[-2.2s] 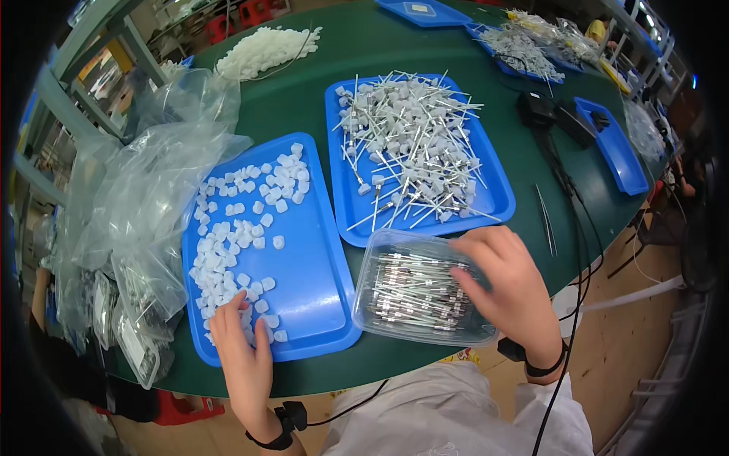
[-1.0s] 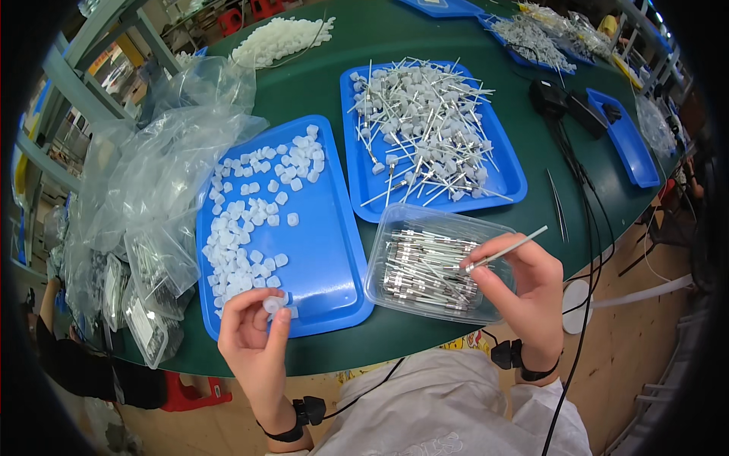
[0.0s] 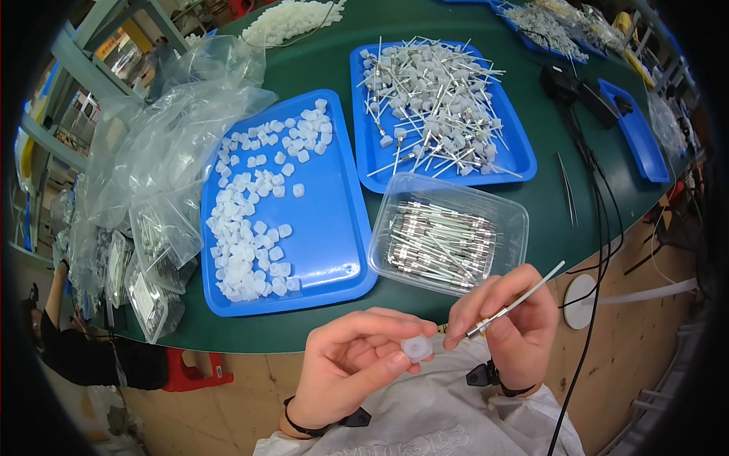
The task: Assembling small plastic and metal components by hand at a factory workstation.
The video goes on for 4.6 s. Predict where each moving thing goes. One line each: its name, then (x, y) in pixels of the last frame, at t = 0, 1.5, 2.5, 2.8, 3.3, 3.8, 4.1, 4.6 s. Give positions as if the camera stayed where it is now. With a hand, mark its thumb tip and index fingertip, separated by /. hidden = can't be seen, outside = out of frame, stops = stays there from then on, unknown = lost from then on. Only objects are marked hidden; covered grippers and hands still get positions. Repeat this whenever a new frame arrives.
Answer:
white plastic cap: (417, 348) (423, 345) (424, 350) (422, 348) (427, 360) (424, 371) stops
thin rod with metal tip: (510, 303) (525, 311) (519, 319) (519, 318) (516, 380) (501, 402) stops
left hand: (395, 361)/(409, 328) (410, 358)/(420, 328) (410, 360)/(420, 331) (409, 361)/(411, 333) (409, 373)/(428, 338) (402, 377)/(434, 350) (408, 375)/(433, 348) (417, 384)/(432, 352)
right hand: (483, 327)/(490, 306) (505, 333)/(506, 312) (489, 356)/(493, 329) (488, 356)/(495, 326) (461, 384)/(484, 374) (450, 393)/(473, 389) (443, 385)/(468, 382) (446, 388)/(464, 382)

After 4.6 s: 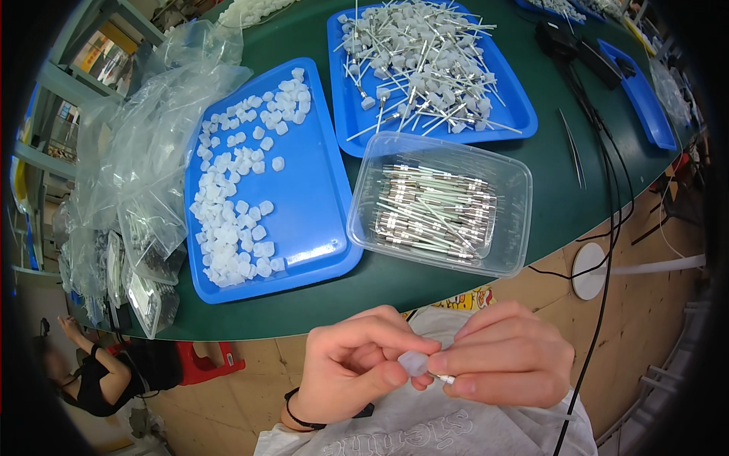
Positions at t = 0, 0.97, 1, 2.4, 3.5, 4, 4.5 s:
white plastic cap: (413, 364) (427, 372) (428, 373) (444, 367) hidden hidden hidden
thin rod with metal tip: (501, 399) (511, 377) (512, 377) (488, 314) hidden hidden hidden
white plastic cap: hidden hidden hidden hidden hidden (264, 238) (379, 301)
thin rod with metal tip: hidden hidden hidden hidden hidden (464, 153) (499, 230)
left hand: (404, 377)/(422, 339) (418, 387)/(414, 352) (419, 387)/(416, 353) (433, 378)/(433, 361) (257, 244)/(255, 223) (266, 244)/(261, 229) (371, 321)/(370, 277)
right hand: (440, 381)/(458, 378) (457, 376)/(463, 368) (458, 377)/(464, 368) (459, 353)/(459, 326) (488, 219)/(481, 216) (496, 194)/(486, 181) (480, 283)/(455, 265)

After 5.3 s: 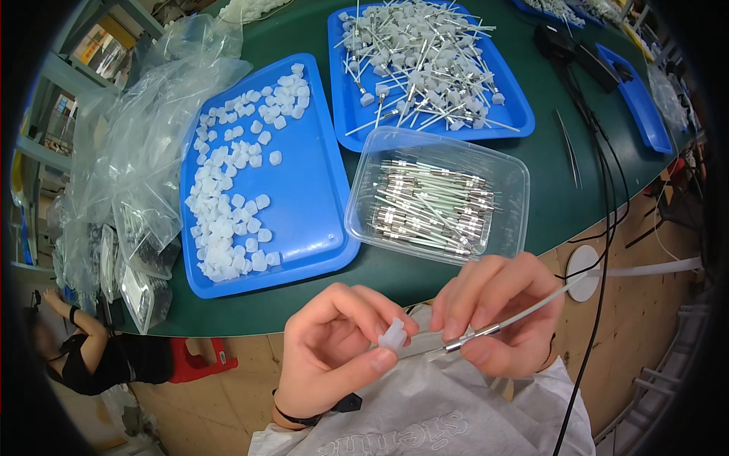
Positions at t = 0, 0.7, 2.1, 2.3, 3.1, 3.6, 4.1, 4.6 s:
white plastic cap: (393, 335) (405, 355) (411, 368) (410, 369) (425, 380) (417, 370) (430, 362) (432, 360)
thin rod with metal tip: (509, 318) (507, 383) (494, 397) (495, 395) (498, 384) (490, 369) (497, 321) (472, 307)
left hand: (390, 359)/(375, 330) (382, 371)/(409, 330) (418, 386)/(387, 365) (408, 385)/(390, 362) (424, 396)/(413, 374) (421, 377)/(407, 359) (420, 383)/(409, 341) (417, 365)/(413, 343)
right hand: (455, 357)/(480, 315) (438, 387)/(452, 368) (430, 402)/(448, 378) (430, 400)/(447, 376) (430, 399)/(448, 378) (456, 379)/(446, 366) (450, 355)/(449, 337) (452, 333)/(437, 327)

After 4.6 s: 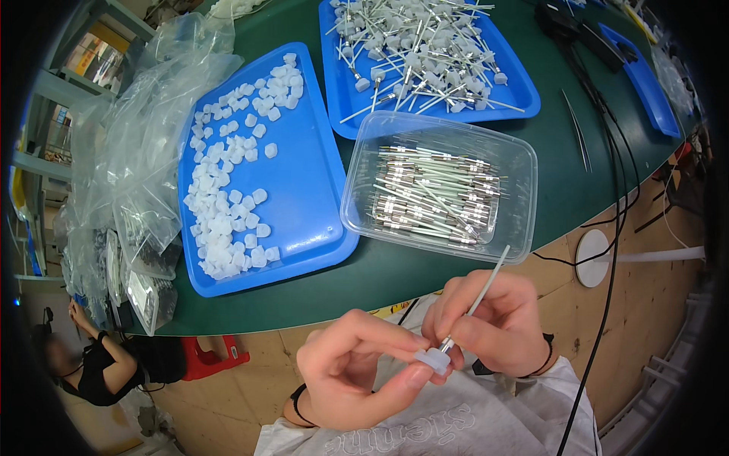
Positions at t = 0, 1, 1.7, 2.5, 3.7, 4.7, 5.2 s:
white plastic cap: (433, 360) (455, 209) hidden hidden hidden hidden hidden
thin rod with metal tip: (475, 303) (522, 234) hidden hidden hidden hidden hidden
white plastic cap: hidden hidden hidden hidden (372, 325) (382, 356) (376, 355)
thin rod with metal tip: hidden hidden hidden (524, 152) (505, 313) (495, 368) (487, 388)
thin rod with metal tip: hidden hidden hidden (537, 161) (523, 314) (514, 373) (498, 395)
left hand: (418, 365)/(413, 342) (283, 268)/(275, 257) (241, 239)/(234, 223) (259, 239)/(246, 225) (371, 350)/(355, 305) (384, 378)/(356, 343) (368, 372)/(357, 328)
right hand: (453, 331)/(438, 325) (478, 248)/(473, 201) (502, 194)/(496, 188) (492, 197)/(485, 164) (427, 340)/(442, 305) (415, 373)/(435, 345) (409, 392)/(435, 358)

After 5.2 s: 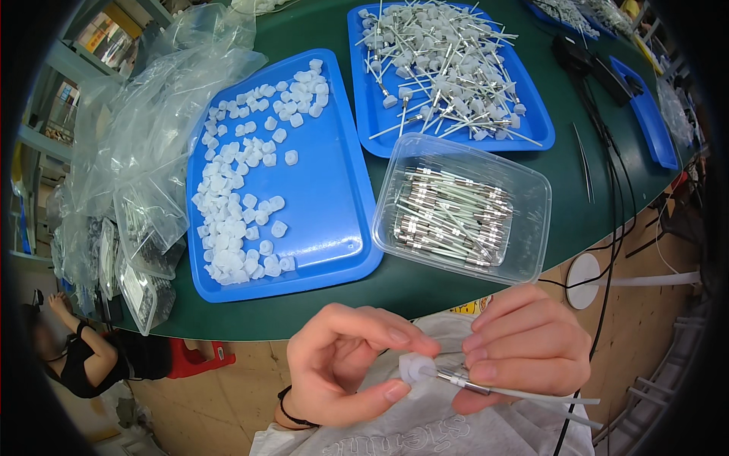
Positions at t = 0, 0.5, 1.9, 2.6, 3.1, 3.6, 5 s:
white plastic cap: (416, 368) (412, 363) (433, 402) (427, 385) (426, 381) (432, 371) (430, 356)
thin rod with metal tip: (515, 393) (508, 389) (515, 412) (520, 368) (512, 365) (499, 329) (470, 307)
thin rod with metal tip: (524, 399) (517, 396) (521, 415) (523, 369) (514, 366) (502, 331) (477, 307)
left hand: (403, 385)/(401, 344) (394, 378)/(395, 345) (440, 409)/(413, 392) (434, 400)/(420, 366) (426, 377)/(421, 356) (428, 382)/(407, 330) (412, 349)/(369, 278)
right hand: (440, 402)/(475, 369) (431, 395)/(470, 363) (446, 431)/(475, 395) (454, 381)/(472, 361) (453, 377)/(460, 363) (462, 365)/(461, 334) (459, 330)/(447, 314)

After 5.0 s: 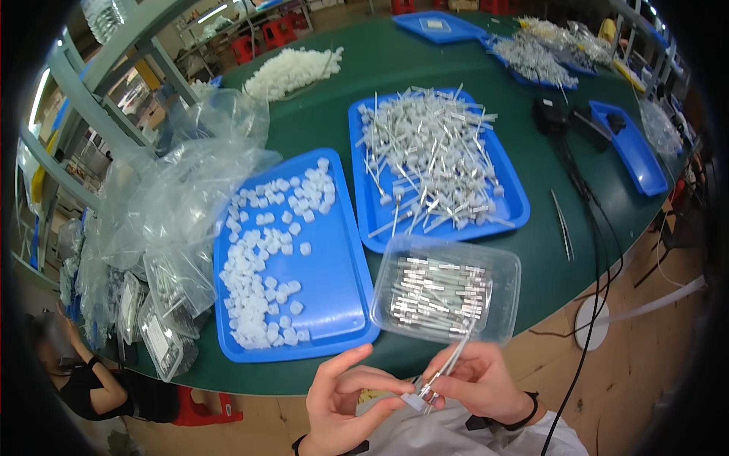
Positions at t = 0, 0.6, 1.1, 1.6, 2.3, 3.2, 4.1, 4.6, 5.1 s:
thin rod with metal tip: (452, 365) (522, 139) (523, 255) (456, 330) (448, 349) (411, 394) (387, 442) (393, 445) (401, 443)
white plastic cap: hidden hidden hidden (258, 320) (295, 351) (335, 377) (335, 405) (336, 409) (346, 418)
left hand: (401, 397)/(367, 345) (292, 309)/(280, 296) (278, 315)/(278, 299) (257, 328)/(253, 319) (299, 362)/(278, 351) (330, 389)/(323, 375) (332, 411)/(309, 400) (328, 415)/(315, 403) (354, 428)/(331, 423)
right hand: (438, 382)/(429, 371) (525, 165)/(522, 142) (506, 279)/(504, 257) (446, 336)/(441, 319) (419, 363)/(434, 340) (363, 397)/(374, 381) (351, 428)/(351, 422) (355, 431)/(353, 425) (358, 436)/(370, 430)

